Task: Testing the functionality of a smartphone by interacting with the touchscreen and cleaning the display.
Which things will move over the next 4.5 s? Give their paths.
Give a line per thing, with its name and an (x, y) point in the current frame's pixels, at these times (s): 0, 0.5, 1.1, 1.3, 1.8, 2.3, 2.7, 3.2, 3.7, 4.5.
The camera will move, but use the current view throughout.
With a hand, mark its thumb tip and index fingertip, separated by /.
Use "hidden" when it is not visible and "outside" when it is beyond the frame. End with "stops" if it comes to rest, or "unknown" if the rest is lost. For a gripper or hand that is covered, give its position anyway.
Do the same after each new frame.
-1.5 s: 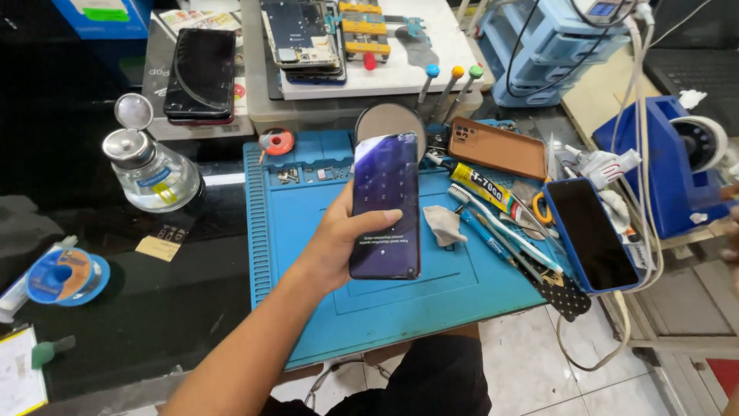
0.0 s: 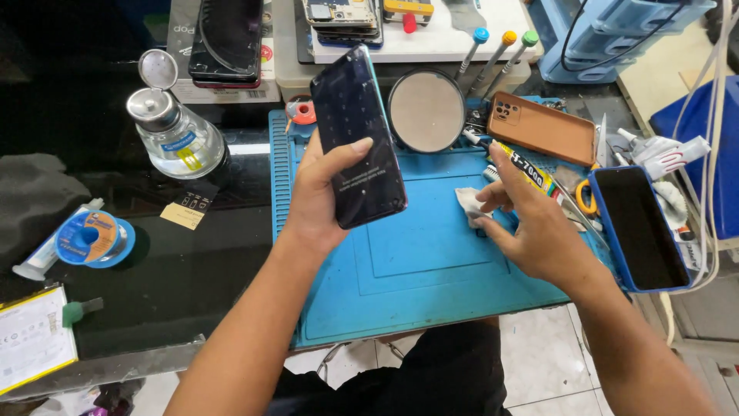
smartphone with purple lock screen: (358, 139) (380, 152) (396, 163) (399, 169) (411, 186) (410, 182) (408, 175) (412, 182) (413, 184) (418, 188)
small white wipe: (471, 206) (449, 189) stops
left hand: (367, 145)/(363, 120) (390, 164)/(386, 125) (409, 175)/(402, 134) (413, 179)/(405, 139) (420, 195)/(421, 152) (423, 191)/(419, 148) (423, 187)/(414, 145) (415, 189)/(423, 142) (415, 190)/(423, 148) (411, 192)/(428, 165)
right hand: (480, 224)/(496, 142) (475, 187)/(506, 110) (473, 246)/(470, 161) (471, 248)/(465, 162) (444, 264)/(442, 161) (427, 259)/(435, 151) (425, 257)/(450, 142) (448, 267)/(447, 155) (441, 268)/(433, 164) (398, 253)/(396, 203)

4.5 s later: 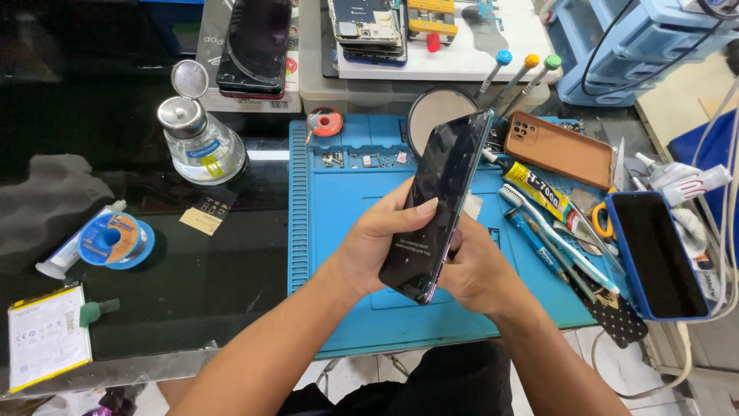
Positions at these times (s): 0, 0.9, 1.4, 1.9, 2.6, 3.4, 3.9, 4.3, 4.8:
smartphone with purple lock screen: (438, 206) (412, 178) (417, 187) (416, 184) stops
SIM card tray: (494, 237) (494, 237) (500, 240) (472, 246) (470, 221) (466, 238) stops
left hand: (432, 209)/(448, 184) (413, 172)/(406, 146) (447, 198)/(419, 163) (445, 196)/(419, 162) (438, 186)/(413, 166) (438, 183)/(410, 163) (445, 186)/(411, 162) stops
right hand: (416, 270)/(414, 219) (495, 259)/(498, 229) (519, 231)/(522, 220) (495, 238)/(499, 228) (487, 240)/(492, 231) (485, 249)/(487, 236) (493, 226)/(485, 245) (490, 224)/(484, 245) (484, 228)/(480, 245)

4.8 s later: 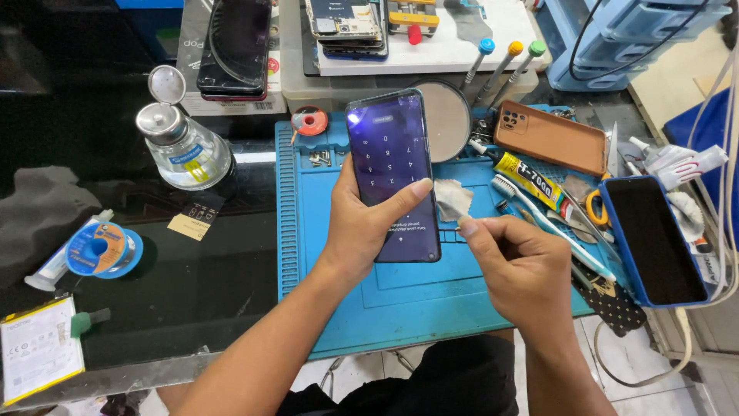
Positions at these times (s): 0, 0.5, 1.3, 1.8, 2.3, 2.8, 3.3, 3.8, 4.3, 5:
SIM card tray: (453, 236) (453, 237) (450, 233) (450, 233) (452, 236) (461, 235) (454, 233) (450, 232) (450, 230) (445, 221)
left hand: (429, 184)/(395, 157) (433, 186)/(397, 156) (431, 182)/(394, 159) (432, 179)/(396, 158) (427, 180)/(394, 161) (424, 183)/(402, 160) (426, 175)/(394, 161) (429, 180)/(394, 160) (427, 180)/(392, 159) (414, 175)/(385, 149)
right hand: (469, 220)/(466, 238) (469, 220)/(465, 238) (465, 216)/(459, 234) (462, 222)/(462, 214) (463, 240)/(465, 220) (478, 251)/(480, 224) (470, 229)/(467, 216) (469, 226)/(469, 215) (465, 224)/(463, 214) (455, 248)/(464, 218)

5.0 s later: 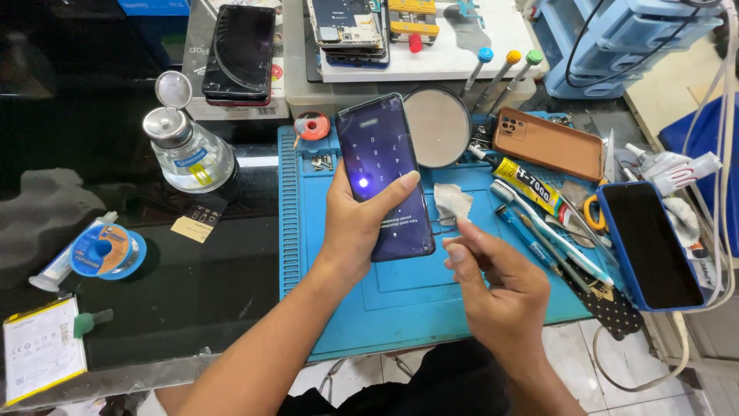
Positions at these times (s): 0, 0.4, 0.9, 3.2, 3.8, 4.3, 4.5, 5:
smartphone with purple lock screen: (387, 178) (387, 179) (387, 178) (397, 183) (401, 187) stops
left hand: (414, 180)/(386, 155) (415, 181)/(385, 152) (414, 181)/(387, 151) (426, 180)/(399, 161) (429, 187)/(403, 162) (430, 189)/(405, 162) (433, 189)/(407, 163) (440, 186)/(407, 170)
right hand: (454, 252)/(463, 222) (430, 261)/(451, 232) (429, 260)/(447, 236) outside outside outside outside unknown

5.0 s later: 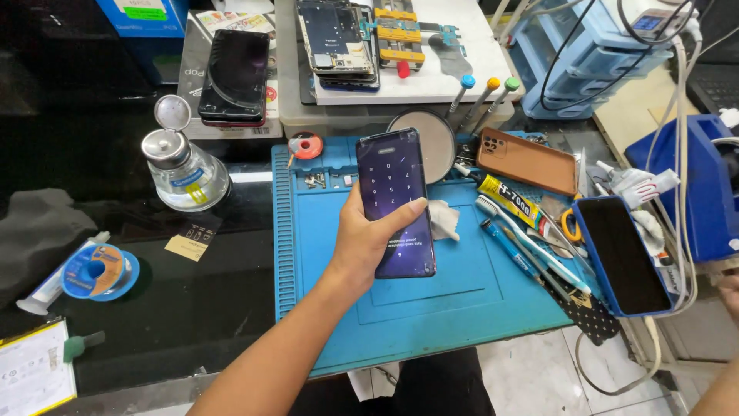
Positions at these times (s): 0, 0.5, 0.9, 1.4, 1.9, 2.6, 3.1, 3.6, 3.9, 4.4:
smartphone with purple lock screen: (396, 205) (402, 209) (403, 207) (401, 205) (384, 153) (378, 171) (378, 169) (372, 163) (373, 165) (378, 172)
left hand: (430, 203)/(399, 187) (433, 211)/(408, 188) (429, 209)/(406, 183) (426, 207)/(403, 179) (409, 151)/(381, 135) (405, 168)/(379, 149) (407, 172)/(377, 144) (400, 165)/(373, 138) (401, 168)/(377, 143) (399, 171)/(383, 159)

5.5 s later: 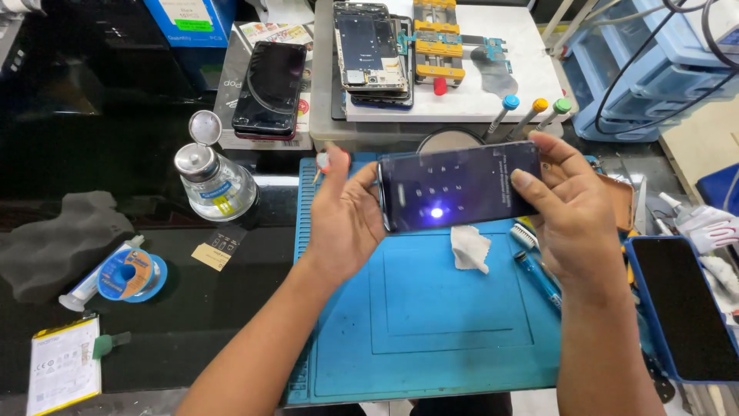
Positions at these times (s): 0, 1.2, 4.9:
smartphone with purple lock screen: (460, 187) (407, 187) (424, 275)
left hand: (336, 152)/(405, 173) (364, 162)/(378, 190) (447, 234)/(432, 260)
right hand: (519, 178)/(531, 137) (447, 257)/(435, 176) unknown

